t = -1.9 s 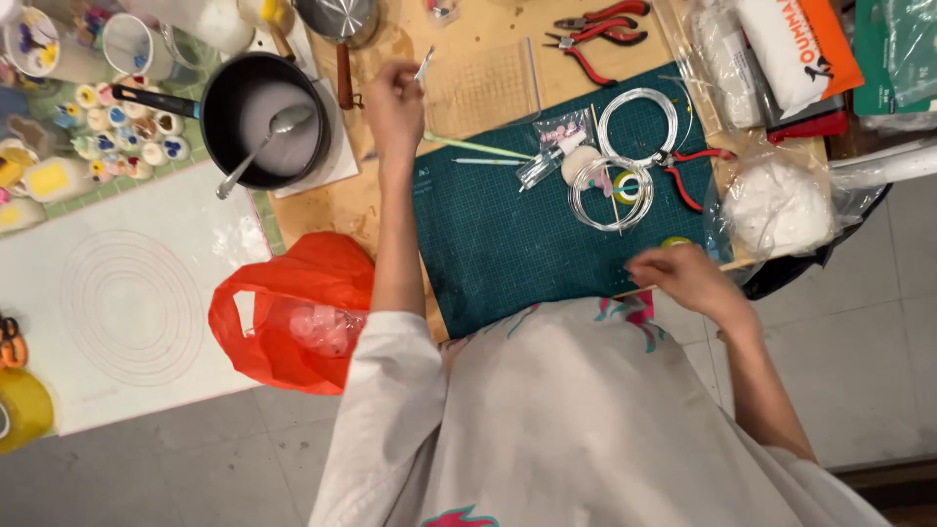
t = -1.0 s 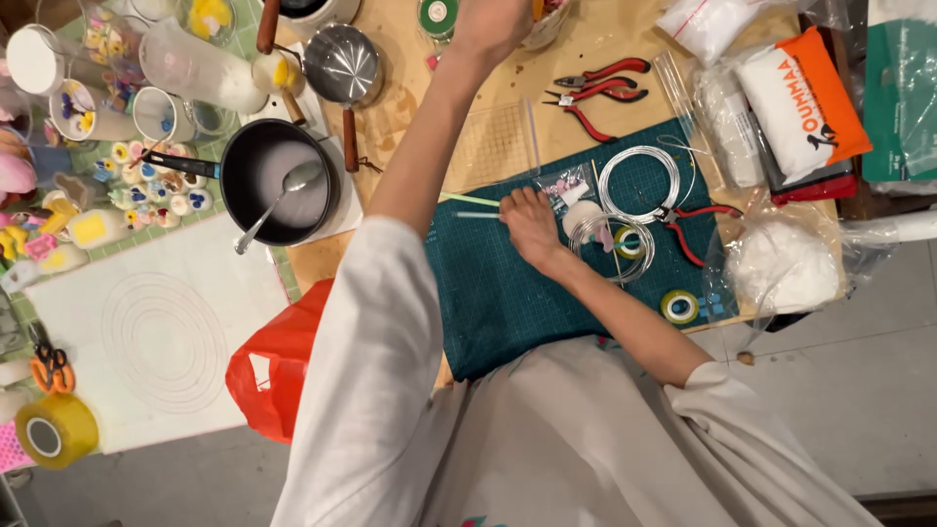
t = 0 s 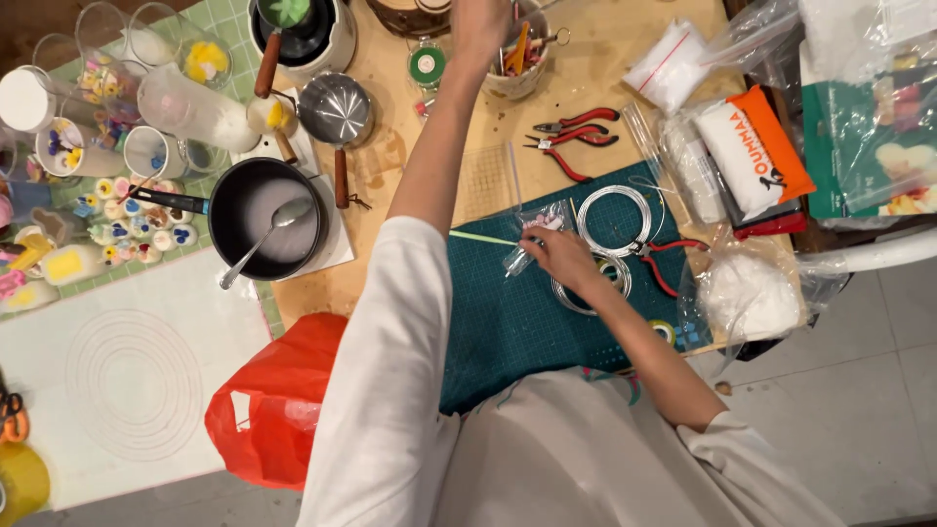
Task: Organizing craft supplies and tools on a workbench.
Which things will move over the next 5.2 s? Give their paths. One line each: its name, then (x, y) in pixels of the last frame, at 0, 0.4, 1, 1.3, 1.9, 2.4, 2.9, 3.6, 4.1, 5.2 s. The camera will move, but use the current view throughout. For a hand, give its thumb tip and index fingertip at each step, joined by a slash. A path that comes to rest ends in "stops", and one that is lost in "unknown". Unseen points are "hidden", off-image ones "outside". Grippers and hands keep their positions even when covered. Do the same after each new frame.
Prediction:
light blue sculpting tool: (515, 12) hidden hidden hidden hidden hidden outside hidden hidden hidden
pale green strip: (480, 237) (480, 237) (460, 243) (459, 251) (639, 246) (859, 421) (768, 344) hidden hidden hidden
short white stick: (514, 266) (514, 266) (514, 266) (514, 266) (514, 266) (533, 269) (496, 263) hidden hidden hidden
small clear spray bottle: (518, 258) (472, 147) (442, 114) (455, 107) stops
white clay lump in plastic wrap: (750, 296) (750, 296) (750, 296) (750, 296) (750, 296) (750, 296) (750, 296) (750, 296) (750, 296) (661, 396)
left hand: (498, 1)/(493, 3) (497, 143)/(494, 133) (465, 116)/(453, 107) (466, 109)/(447, 87) (482, 265)/(476, 259) (497, 271)/(495, 268) (460, 276)/(455, 280) (839, 395)/(822, 390) (768, 365)/(731, 342) (662, 420)/(664, 393)
right hand: (521, 245)/(524, 235) (532, 251)/(530, 235) (505, 260)/(508, 250) (496, 264)/(503, 260) (652, 319)/(644, 314) (794, 444)/(784, 445) (747, 352)/(744, 361) (748, 380)/(731, 376) (807, 346)/(806, 334) (693, 347)/(670, 334)

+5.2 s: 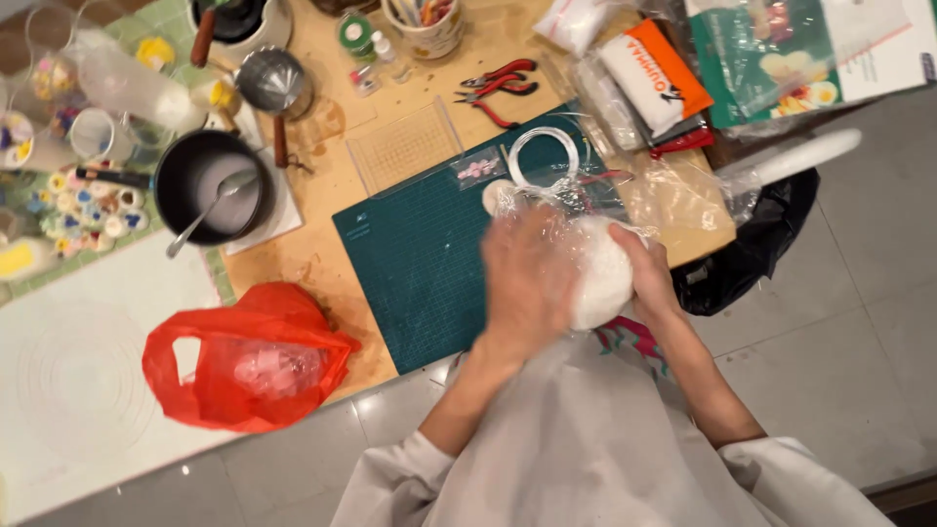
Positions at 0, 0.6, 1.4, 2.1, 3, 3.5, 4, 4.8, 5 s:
white clay lump in plastic wrap: (589, 272) (525, 296) (599, 271) (594, 258) (671, 248) (661, 261) (610, 287) (417, 301) (417, 301)
silver wire coil: (530, 218) (530, 218) (530, 218) (530, 218) (530, 218) (530, 218) (483, 222) (387, 242) (421, 253)
pink clay flower with teal stem: (518, 208) (518, 208) (518, 208) (518, 208) (518, 208) (518, 208) (507, 227) (408, 204) (465, 226)
left hand: (573, 261)/(564, 220) (520, 295)/(501, 265) (393, 283)/(390, 266) (478, 259)/(451, 244) (460, 356)/(454, 350) (501, 243)/(483, 234) (463, 232)/(459, 233) (364, 263)/(365, 263) (389, 260)/(390, 261)
right hand: (618, 233)/(601, 231) (536, 235)/(530, 242) (617, 236)/(594, 236) (617, 217)/(585, 214) (679, 209)/(648, 217) (678, 219)/(647, 226) (649, 254)/(617, 247) (465, 222)/(451, 220) (467, 212)/(448, 210)

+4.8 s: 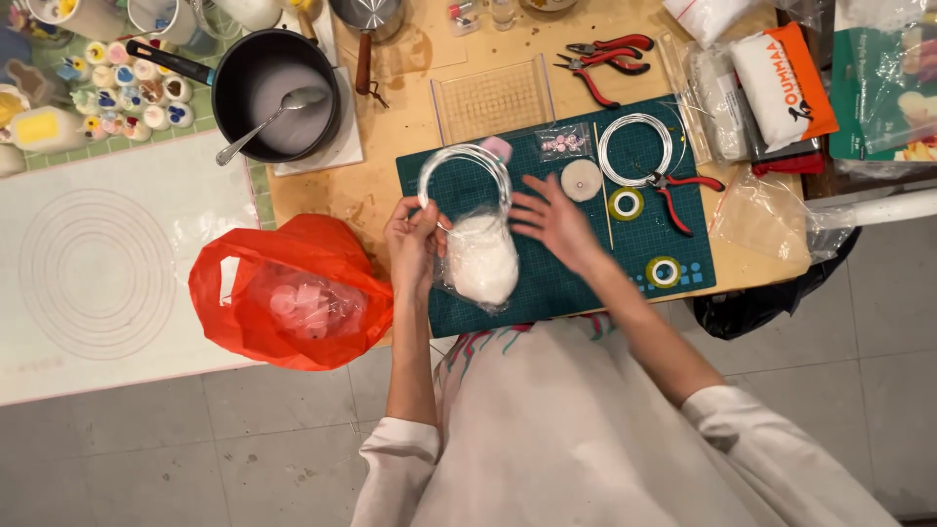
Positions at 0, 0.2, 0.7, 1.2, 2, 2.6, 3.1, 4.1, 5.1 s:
silver wire coil: (464, 186) (498, 206) (533, 279) (516, 269) (513, 228) (545, 178) (646, 140) (644, 160) (404, 172)
silver wire coil: (635, 149) (635, 149) (635, 149) (635, 149) (635, 149) (653, 135) (650, 134) (645, 155) (407, 169)
pink clay flower with teal stem: (496, 149) (549, 188) (581, 209) (584, 189) (600, 203) stops
left hand: (432, 204)/(432, 204) (462, 205)/(461, 207) (534, 257)/(536, 255) (508, 231)/(507, 237) (485, 197)/(487, 202) (508, 148)/(515, 153) (619, 107)/(615, 115) (628, 142)/(619, 111) (379, 157)/(375, 155)
right hand: (545, 184)/(525, 179) (556, 172)/(532, 166) (575, 213)/(568, 197) (574, 208)/(582, 167) (673, 98)/(665, 106) (691, 101)/(681, 110) (645, 174)/(642, 163) (669, 176)/(689, 153) (662, 151)/(661, 141)

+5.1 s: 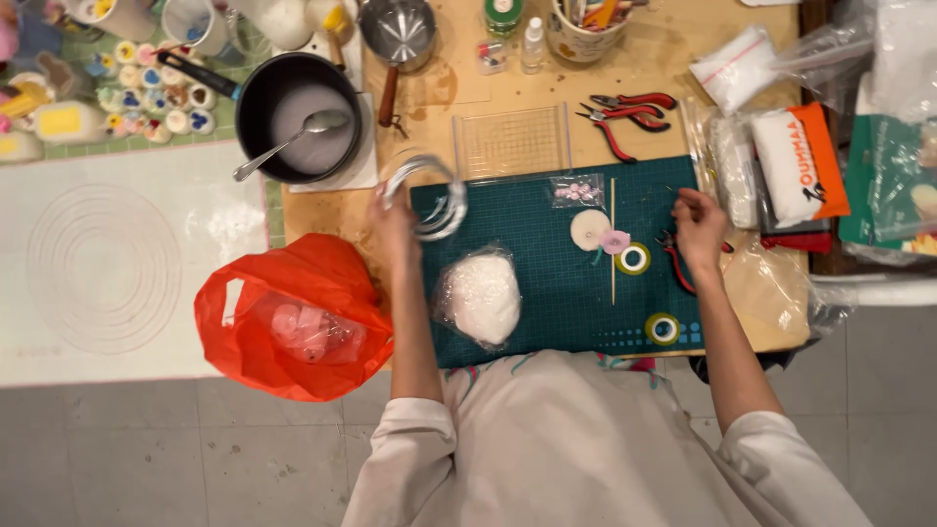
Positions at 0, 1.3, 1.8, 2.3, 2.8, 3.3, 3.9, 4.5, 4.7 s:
silver wire coil: (425, 199) (406, 215) stops
silver wire coil: (427, 196) (406, 213) stops
wooden skewer: (613, 242) (613, 242) (613, 242) (659, 239) (723, 335) (883, 400) outside (812, 374) hidden
left hand: (401, 182)/(398, 179) (572, 241)/(576, 226) (612, 206)/(599, 199) (634, 195)/(623, 200) (697, 268)/(690, 270) (690, 229)/(691, 221) (840, 354)/(837, 349) (809, 348)/(810, 348) (783, 348)/(783, 346)
right hand: (679, 200)/(679, 190) (700, 170)/(710, 167) (699, 244)/(696, 243) (682, 313)/(675, 306) (687, 325)/(674, 308) (818, 384)/(803, 364) (843, 352)/(820, 358) (766, 374)/(757, 374) (773, 375)/(769, 378)

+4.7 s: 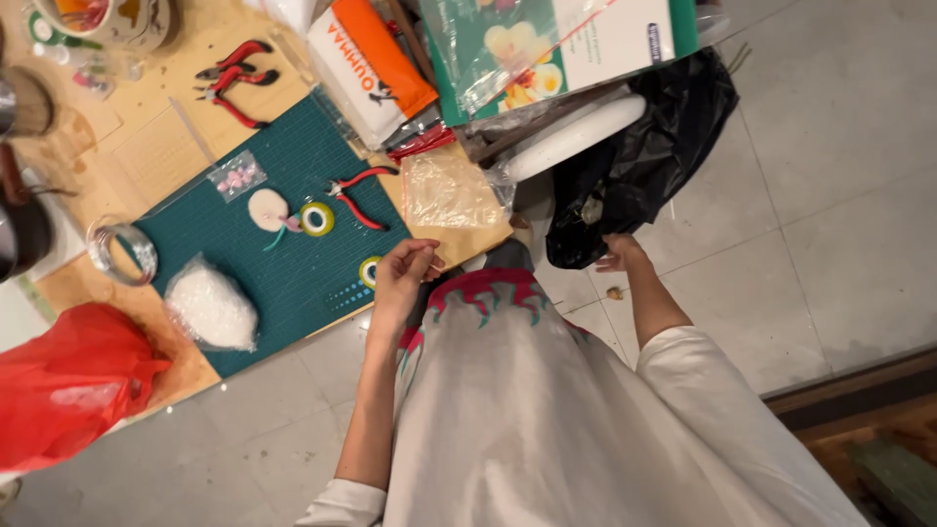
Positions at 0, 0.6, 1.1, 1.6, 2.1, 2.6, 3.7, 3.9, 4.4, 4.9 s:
red-handled wire cutters: (354, 192) (354, 192) (272, 197) (244, 183) (203, 88) (221, 82) (214, 85) (220, 73) (237, 90) (237, 90)
red and black pliers: (237, 64) (237, 64) (237, 64) (237, 64) (237, 64) (237, 64) (209, 75) (218, 63) (246, 86) (246, 86)
left hand: (428, 250)/(437, 247) (363, 200)/(356, 216) (273, 211)/(273, 226) (229, 192)/(243, 203) (183, 183)/(199, 184) (159, 188)/(176, 189) (158, 185)/(176, 187) (155, 189)/(174, 189) (163, 195)/(182, 196) (170, 193)/(189, 194)
right hand: (602, 236)/(608, 239) (441, 256)/(436, 254) (288, 185)/(308, 173) (225, 227)/(243, 191) (203, 112)/(187, 66) (205, 47)/(203, 40) (213, 119)/(205, 65) (208, 93)/(221, 56) (244, 21)/outside (264, 34)/outside

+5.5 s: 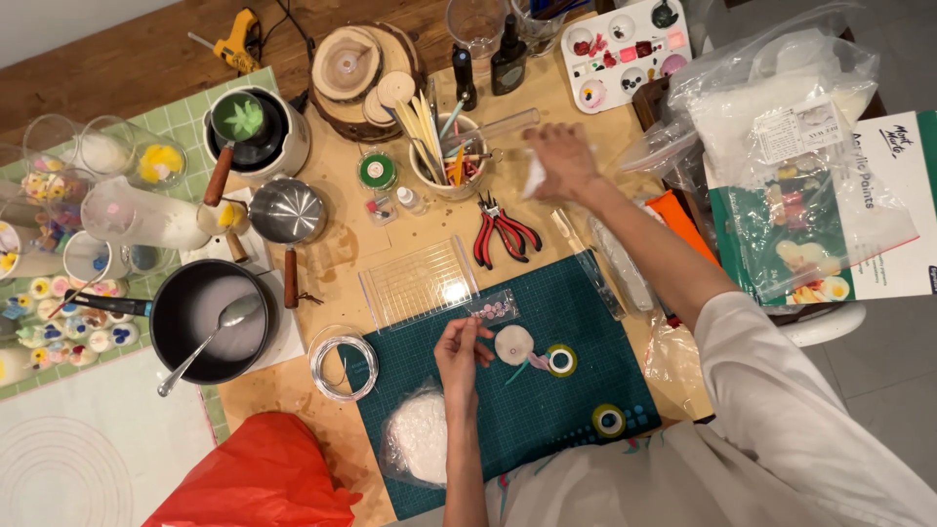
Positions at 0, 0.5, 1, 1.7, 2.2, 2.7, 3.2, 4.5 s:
small zip bag of white material: (545, 171) (526, 181) stops
stack of clay packets with orange and white top: (681, 230) (681, 230) (681, 230) (669, 253) (652, 248) stops
gray-white clay block in clear wrap: (622, 268) (622, 268) (622, 268) (615, 250) (607, 258) hidden hidden hidden
green and white acrylic paints box: (823, 217) (823, 217) (823, 217) (856, 231) stops
large clear plastic bags of white supplies: (776, 124) (776, 124) (776, 124) (794, 144) (790, 134) stops
clear acrylic rolling pin: (589, 263) (589, 263) (589, 263) (589, 263) (589, 263) (588, 274) (415, 136) hidden
left hand: (471, 321)/(482, 324) (465, 331)/(476, 332) (587, 324)/(589, 324) (687, 271)/(625, 258) (647, 261)/(607, 266) (589, 258)/(569, 256) (436, 154)/(413, 135) (573, 260)/(573, 260)
right hand: (533, 203)/(531, 137) (580, 207)/(590, 170) (795, 202)/(868, 164) (853, 224)/(896, 194) (726, 337)/(714, 326) (695, 311)/(682, 305) (702, 299)/(689, 295) (725, 362)/(713, 338)

